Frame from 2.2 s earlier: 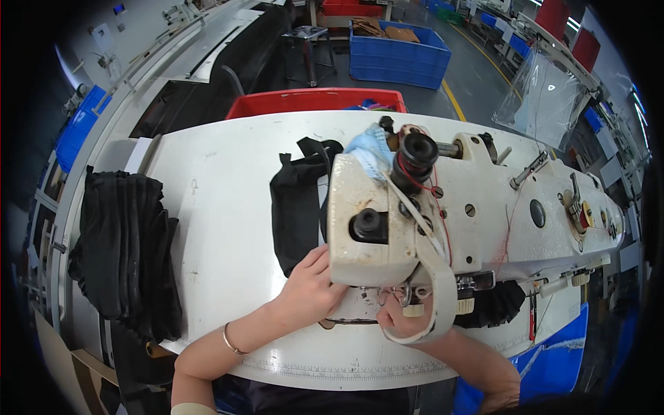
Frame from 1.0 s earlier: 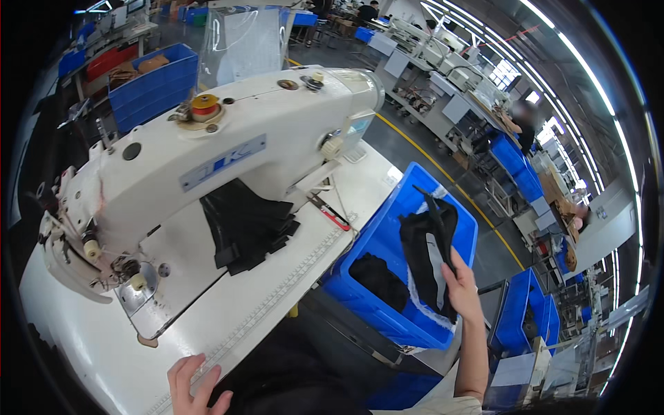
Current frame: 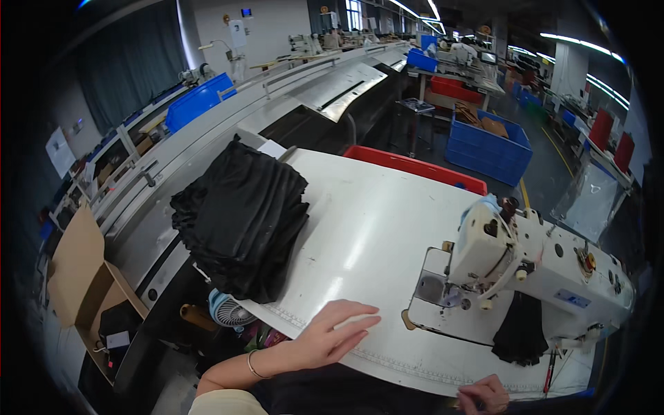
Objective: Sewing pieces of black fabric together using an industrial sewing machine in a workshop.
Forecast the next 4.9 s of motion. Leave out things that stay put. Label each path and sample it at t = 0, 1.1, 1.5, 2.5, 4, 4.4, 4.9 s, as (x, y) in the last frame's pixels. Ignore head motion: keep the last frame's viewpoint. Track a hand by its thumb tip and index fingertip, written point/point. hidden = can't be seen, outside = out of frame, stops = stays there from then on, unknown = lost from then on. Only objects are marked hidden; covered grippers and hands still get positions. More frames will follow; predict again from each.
black fabric pouch with logo label: (237, 213) (366, 142) (422, 177) (363, 312) (383, 308) (415, 294) (412, 297)
left hand: (356, 333)/(373, 319) (247, 225)/(243, 221) (252, 221)/(252, 200) (376, 298)/(383, 280) (442, 255)/(448, 251) (428, 327)/(442, 319) (506, 317)/(513, 305)
right hand: (461, 398)/(462, 389) (410, 130)/(403, 136) (440, 225)/(434, 210) (383, 332)/(374, 314) (420, 351)/(425, 337) (527, 279)/(528, 268) (531, 284)/(535, 273)

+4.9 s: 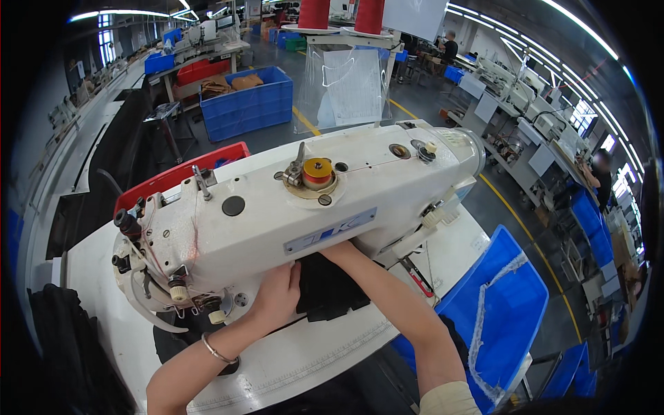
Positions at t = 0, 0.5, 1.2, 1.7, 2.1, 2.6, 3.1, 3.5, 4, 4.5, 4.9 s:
black fabric pouch with logo label: (187, 337) (187, 337) (187, 337) (187, 337) (187, 337) (187, 337) (187, 337) (180, 334) (154, 319) (150, 324) (147, 328)
narrow black fabric strip: hidden hidden hidden outside outside outside outside (267, 407) (253, 366) (267, 381) (262, 388)
left hand: (302, 273)/(303, 254) (277, 251)/(275, 243) (293, 253)/(291, 242) outside outside/(229, 413) (141, 409)/(136, 402) outside (237, 387)/(232, 360) (208, 347)/(203, 329) (220, 356)/(225, 340) (225, 357)/(228, 338)
right hand: (305, 221)/(300, 208) (299, 225)/(294, 212) (377, 282)/(363, 254) outside/(307, 403) outside/(241, 411) (397, 368)/(381, 365) outside outside/(267, 407) (259, 339)/(240, 326) (258, 337)/(252, 331) (259, 360)/(253, 351)

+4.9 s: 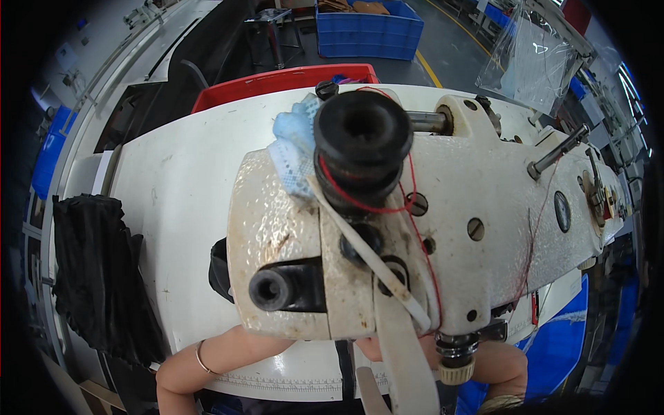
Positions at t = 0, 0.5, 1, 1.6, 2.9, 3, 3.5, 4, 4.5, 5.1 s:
black fabric pouch with logo label: (219, 270) (222, 271) (219, 272) (220, 273) (227, 279) (236, 282) (236, 261) (235, 266) (235, 276) (240, 323)
narrow black fabric strip: (345, 368) (347, 368) (347, 369) (346, 367) (347, 361) (349, 361) (347, 357) (345, 347) (342, 346) (336, 352)
left hand: (311, 321)/(324, 299) (323, 323)/(332, 305) (315, 322)/(326, 305) (316, 321)/(324, 306) (315, 326)/(328, 313) (321, 326)/(334, 310) (316, 319)/(326, 297) (314, 325)/(325, 303) (319, 321)/(317, 310) (310, 340)/(328, 328)
right hand: (353, 335)/(350, 323) (352, 331)/(348, 319) (352, 333)/(350, 322) (348, 332)/(337, 312) (364, 328)/(348, 311) (364, 325)/(354, 311) (364, 313)/(364, 303) (367, 309)/(354, 287) (355, 324)/(344, 312) (364, 341)/(354, 331)

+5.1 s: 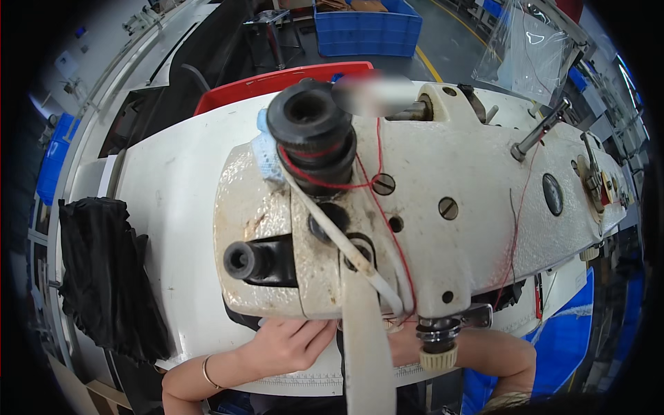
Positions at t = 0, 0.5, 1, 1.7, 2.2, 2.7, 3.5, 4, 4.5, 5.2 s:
black fabric pouch with logo label: (244, 317) (251, 323) (248, 277) (284, 321) (258, 289) (293, 318) (295, 319) (298, 321) (292, 324) hidden
narrow black fabric strip: (340, 348) (348, 360) (348, 346) (350, 326) (347, 321) (351, 338) (349, 337) (350, 339) (344, 331) hidden
left hand: (314, 336)/(332, 323) (319, 336)/(337, 322) (318, 313)/(327, 301) (307, 396)/(313, 387) (242, 307)/(249, 294) (326, 395)/(338, 385) (328, 394)/(337, 384) (328, 395)/(341, 382) (326, 386)/(340, 372) (312, 305)/(324, 281)
right hand: (368, 337)/(359, 327) (366, 344)/(358, 335) (366, 329)/(348, 317) (357, 413)/(341, 389) (365, 399)/(356, 389) (366, 406)/(359, 395) (364, 411)/(359, 396) unknown

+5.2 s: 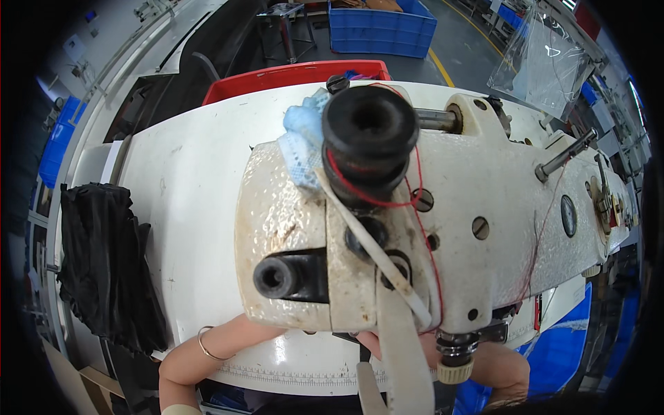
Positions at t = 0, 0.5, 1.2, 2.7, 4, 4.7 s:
black fabric pouch with logo label: hidden hidden (339, 327) (218, 312) (220, 242) (231, 243)
narrow black fabric strip: hidden hidden hidden (322, 338) (341, 355) (347, 326)
left hand: (311, 305)/(324, 281) (307, 316)/(324, 304) (313, 321)/(330, 302) (297, 339)/(285, 297) (328, 245)/(334, 215) (244, 323)/(246, 295)

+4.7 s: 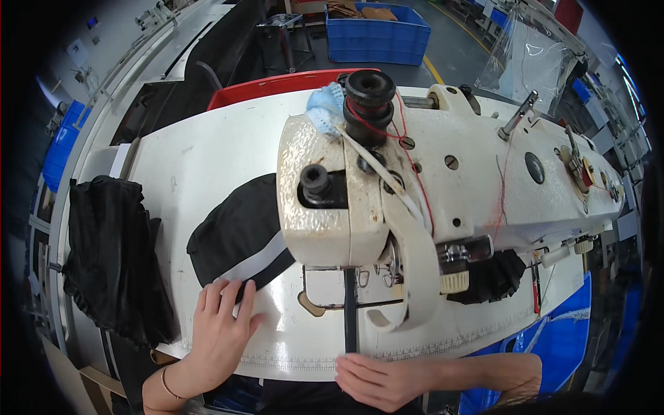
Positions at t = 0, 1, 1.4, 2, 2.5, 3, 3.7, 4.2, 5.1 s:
black fabric pouch with logo label: (241, 233) (262, 274) (243, 276) (244, 268) (226, 259) (216, 258) (205, 262) (201, 270) (224, 279)
narrow black fabric strip: (351, 311) (345, 359) (345, 359) (345, 359) (340, 334) (342, 344) hidden hidden (342, 339)
left hand: (251, 311)/(254, 282) (217, 337)/(246, 309) (215, 248)/(218, 224) (318, 288)/(324, 267) (314, 283)/(324, 270) (317, 298)/(323, 279) (313, 303)/(316, 289) (308, 306)/(313, 291) (325, 304)/(332, 291)
right hand: (362, 384)/(345, 374) (289, 308)/(274, 297) (305, 302)/(303, 290) (332, 373)/(302, 333) (351, 321)/(350, 292) (352, 315)/(355, 303) (350, 316)/(351, 299) (362, 311)/(359, 292) (361, 315)/(350, 300)

